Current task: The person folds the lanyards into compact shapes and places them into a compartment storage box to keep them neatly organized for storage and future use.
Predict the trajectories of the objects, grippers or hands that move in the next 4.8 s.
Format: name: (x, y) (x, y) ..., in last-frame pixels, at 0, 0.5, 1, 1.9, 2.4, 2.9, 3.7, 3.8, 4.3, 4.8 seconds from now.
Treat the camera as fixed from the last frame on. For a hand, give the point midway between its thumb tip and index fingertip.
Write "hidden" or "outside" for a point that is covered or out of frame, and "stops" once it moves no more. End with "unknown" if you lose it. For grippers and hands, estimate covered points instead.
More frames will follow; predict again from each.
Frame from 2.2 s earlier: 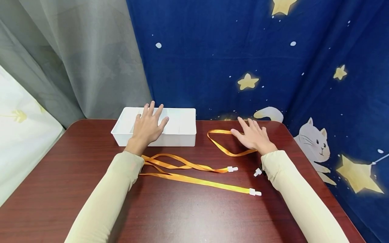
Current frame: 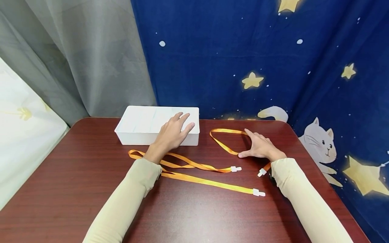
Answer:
orange lanyard with white clip: (234, 153) (234, 153) (234, 151) (233, 148) (232, 148) (230, 147) (227, 146) (226, 145) (223, 145) (219, 142)
left hand: (188, 118) (194, 121) (200, 123) (209, 126) (214, 130) (216, 134) (218, 142) (219, 143) (216, 144) (214, 139)
right hand: (239, 142) (239, 142) (238, 144) (234, 146) (233, 150) (231, 150) (227, 149) (226, 149) (222, 149) (217, 145)

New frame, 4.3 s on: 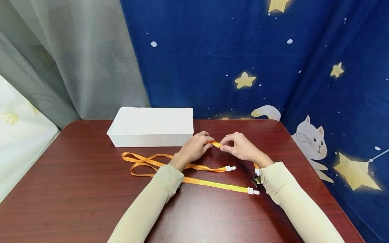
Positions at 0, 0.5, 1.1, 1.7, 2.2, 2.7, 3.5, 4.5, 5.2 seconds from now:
orange lanyard with white clip: (216, 144) (212, 142) (214, 138) (219, 137) (224, 133) (226, 128) (227, 125) (229, 125) (226, 127)
left hand: (211, 144) (208, 139) (205, 132) (208, 132) (211, 137) (213, 140) (215, 148) (218, 155) (222, 148)
right hand: (216, 149) (210, 145) (210, 143) (213, 133) (218, 123) (221, 114) (225, 104) (228, 98) (222, 103)

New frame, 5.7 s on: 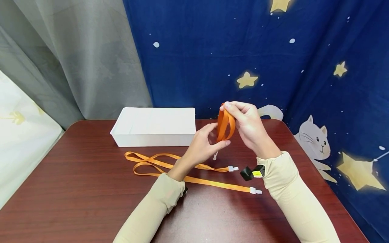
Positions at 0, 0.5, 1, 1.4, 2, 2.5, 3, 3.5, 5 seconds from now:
orange lanyard with white clip: (225, 124) (222, 126) (220, 128) (222, 128) (225, 130) (220, 128) (211, 122) (204, 123) (205, 125)
left hand: (223, 134) (225, 131) (223, 137) (223, 140) (225, 143) (219, 137) (209, 127) (198, 119) (198, 111)
right hand: (220, 106) (217, 109) (216, 112) (220, 109) (219, 108) (216, 112) (215, 122) (211, 130) (209, 139)

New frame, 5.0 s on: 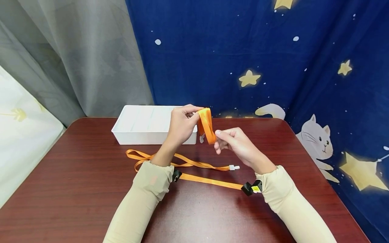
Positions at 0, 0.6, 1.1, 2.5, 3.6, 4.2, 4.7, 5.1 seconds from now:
orange lanyard with white clip: (207, 124) (208, 124) (210, 126) (206, 128) (203, 127) (203, 130) stops
left hand: (200, 110) (205, 111) (207, 115) (204, 112) (197, 111) (199, 113) (198, 115) (200, 117)
right hand: (211, 139) (206, 137) (206, 137) (195, 143) (203, 132) (197, 142) stops

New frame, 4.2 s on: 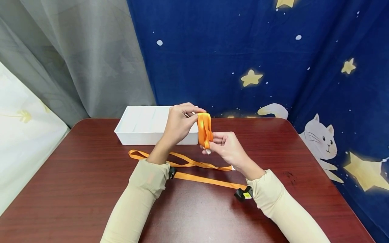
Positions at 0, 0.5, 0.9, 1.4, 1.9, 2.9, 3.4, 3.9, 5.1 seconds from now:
orange lanyard with white clip: (205, 130) (204, 132) (206, 132) (210, 131) (213, 130) (216, 126) (216, 126) (214, 125) (205, 126)
left hand: (201, 113) (200, 115) (201, 117) (205, 120) (204, 124) (207, 131) (205, 131) (210, 134) (205, 134)
right hand: (199, 142) (198, 145) (199, 143) (204, 137) (207, 132) (209, 126) (209, 126) (206, 127) (203, 130)

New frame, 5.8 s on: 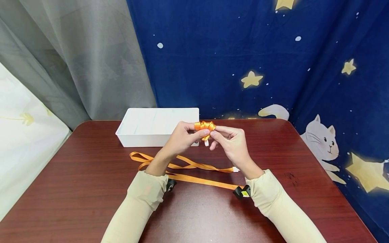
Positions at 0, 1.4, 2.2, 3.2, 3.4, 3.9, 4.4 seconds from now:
orange lanyard with white clip: (205, 128) (188, 115) (187, 118) (189, 121) (189, 121) (190, 125) (193, 131)
left hand: (203, 135) (187, 118) (185, 122) (186, 124) (186, 126) (186, 125) (186, 122)
right hand: (206, 131) (201, 123) (194, 126) stops

